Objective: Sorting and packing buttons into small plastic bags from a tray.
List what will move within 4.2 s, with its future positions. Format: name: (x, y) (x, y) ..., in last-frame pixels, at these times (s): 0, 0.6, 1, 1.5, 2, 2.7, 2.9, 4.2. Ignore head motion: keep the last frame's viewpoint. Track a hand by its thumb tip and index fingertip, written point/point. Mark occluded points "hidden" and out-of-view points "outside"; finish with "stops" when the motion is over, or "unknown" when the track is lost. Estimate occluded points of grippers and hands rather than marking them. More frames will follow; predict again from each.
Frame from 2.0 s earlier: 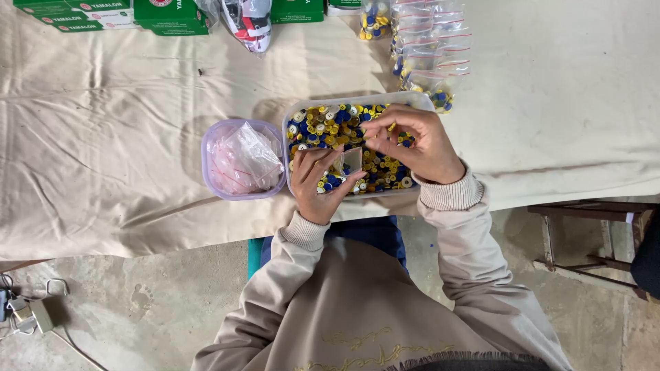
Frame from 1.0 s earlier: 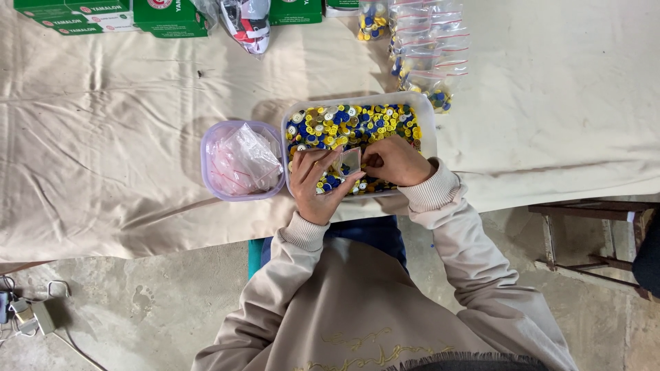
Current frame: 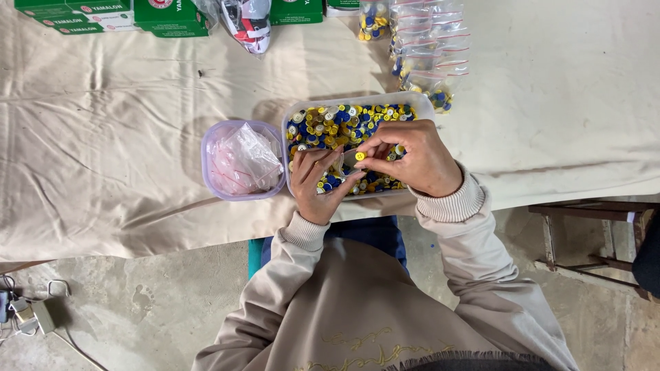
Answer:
blue button: hidden hidden hidden hidden (376, 156) (364, 155) (360, 151) hidden
right hand: (361, 161)/(359, 150) (354, 161)/(351, 141) (367, 148)/(362, 143) (359, 171)/(362, 167) (374, 159)/(374, 149) (360, 160)/(362, 150) (359, 155)/(361, 145) (369, 137)/(366, 128)

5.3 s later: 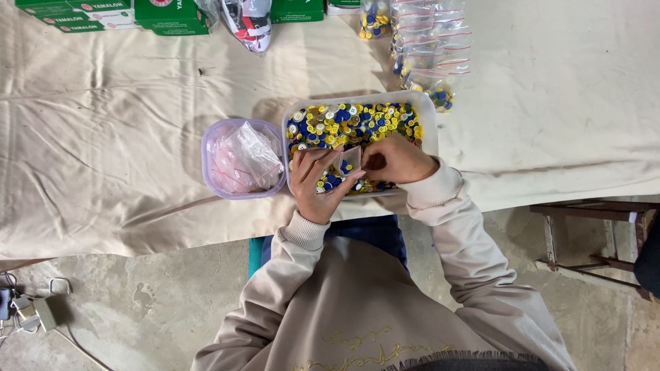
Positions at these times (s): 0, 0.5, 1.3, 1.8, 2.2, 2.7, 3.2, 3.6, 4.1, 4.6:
pinch of blue and yellow buttons: hidden (371, 149) (350, 147) (355, 155) hidden hidden hidden hidden hidden hidden
pinch of small buttons: hidden hidden hidden hidden hidden hidden (377, 148) (356, 153) (356, 146) hidden
right hand: (361, 176)/(362, 170) (370, 156)/(371, 143) (356, 153)/(357, 147) (354, 158)/(359, 152) (372, 127)/(370, 121) (364, 175)/(366, 169) (375, 153)/(375, 145) (359, 154)/(362, 146) (359, 149)/(359, 143) (380, 123)/(378, 115)

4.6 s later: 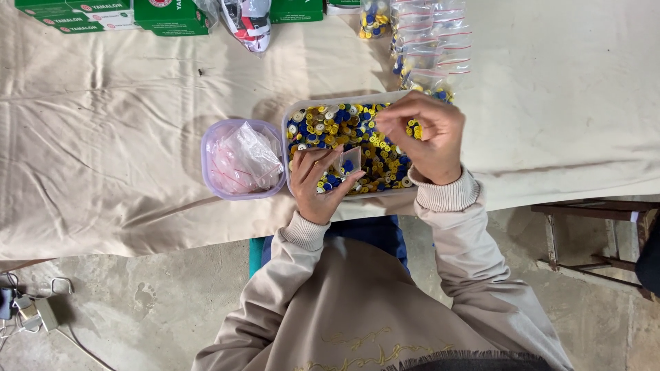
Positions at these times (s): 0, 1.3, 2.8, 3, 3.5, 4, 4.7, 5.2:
pinch of yellow and dark buttons: hidden hidden hidden hidden hidden (378, 146) (354, 154) (351, 147)
right hand: (380, 123)/(378, 116) (377, 151)/(376, 138) (361, 159)/(357, 145) (371, 138)/(368, 130) (361, 170)/(362, 165) (378, 151)/(377, 139) (353, 157)/(353, 147) (358, 153)/(357, 146)

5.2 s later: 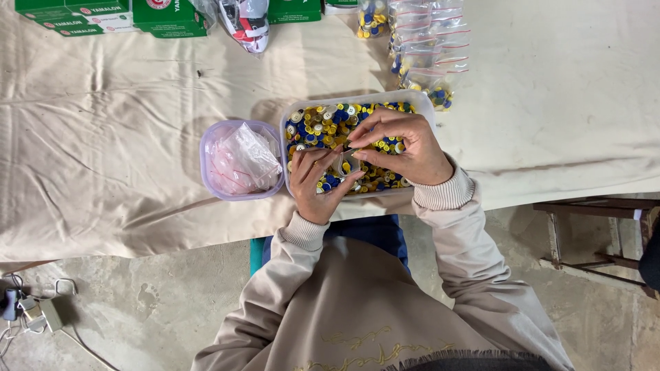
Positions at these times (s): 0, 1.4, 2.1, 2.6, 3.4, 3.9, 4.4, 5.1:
small clear zip bag of buttons: (348, 164) (347, 164) (345, 166) (346, 165) (346, 163) (347, 164) (346, 164) (365, 153)
left hand: (359, 167)/(341, 149) (361, 169)/(341, 149) (359, 169)/(340, 152) (360, 169)/(340, 151) (360, 168)/(341, 148) (360, 168)/(342, 150) (358, 168)/(339, 149) (374, 170)/(363, 178)
right hand: (354, 153)/(353, 146) (366, 168)/(365, 164) (353, 160)/(353, 150) (355, 166)/(356, 149) (361, 179)/(363, 175) (365, 153)/(365, 144) (355, 166)/(356, 144) (375, 146)/(372, 144)

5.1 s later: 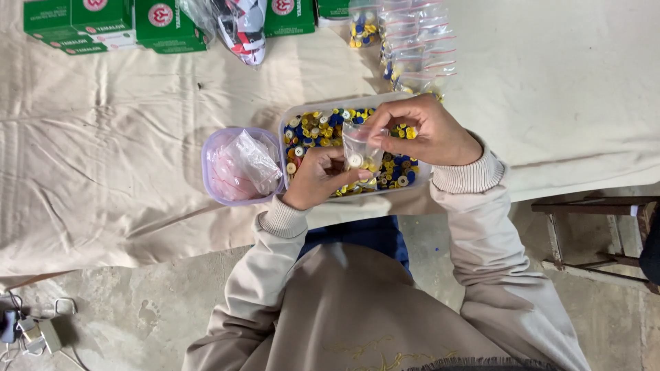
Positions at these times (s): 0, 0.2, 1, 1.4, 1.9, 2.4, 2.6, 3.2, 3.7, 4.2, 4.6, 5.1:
small clear zip bag of buttons: (362, 150) (365, 142) (372, 17) (371, 28) stops
small clear zip bag: hidden hidden hidden hidden (247, 156) (318, 150) (328, 161) (346, 177) (353, 175) (360, 175) (355, 175) (330, 153)
left hand: (372, 168)/(361, 177) (370, 154)/(368, 149) (282, 144)/(266, 127) (245, 156)/(229, 140) (237, 153)/(237, 152) (301, 164)/(296, 165) (311, 171)/(308, 170) (363, 179)/(357, 151) (357, 174)/(358, 156) (361, 173)/(367, 159) (371, 179)/(361, 142) (342, 154)/(326, 138)
right hand: (371, 143)/(369, 141) (367, 141)/(362, 116) (379, 22)/(380, 17) (375, 11)/(374, 18) (375, 16)/(378, 1) (344, 164)/(341, 119) (358, 173)/(360, 137) (355, 185)/(355, 169) (364, 174)/(360, 166) (360, 176)/(354, 172) (364, 182)/(366, 164) (366, 151)/(364, 141)

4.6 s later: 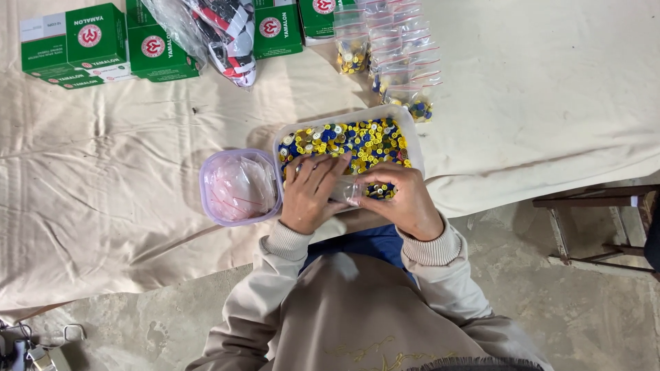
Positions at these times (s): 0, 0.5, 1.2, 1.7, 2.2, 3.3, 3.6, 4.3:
small clear zip bag: (345, 191) (320, 171) (327, 180) (338, 179) (339, 178) (323, 178) (337, 180) (337, 180)
cream button: hidden hidden (362, 165) (349, 169) hidden hidden hidden hidden
left hand: (362, 192)/(349, 158) (331, 171)/(314, 157) (341, 185)/(321, 162) (353, 184)/(334, 162) (353, 183)/(335, 162) (337, 183)/(314, 160) (346, 185)/(328, 163) (348, 184)/(331, 162)
right hand: (354, 196)/(355, 179) (355, 165)/(353, 156) (360, 169)/(358, 158) (353, 177)/(352, 166) (351, 168)/(343, 164) (355, 173)/(355, 167) (358, 175)/(357, 167) (343, 177)/(344, 168)

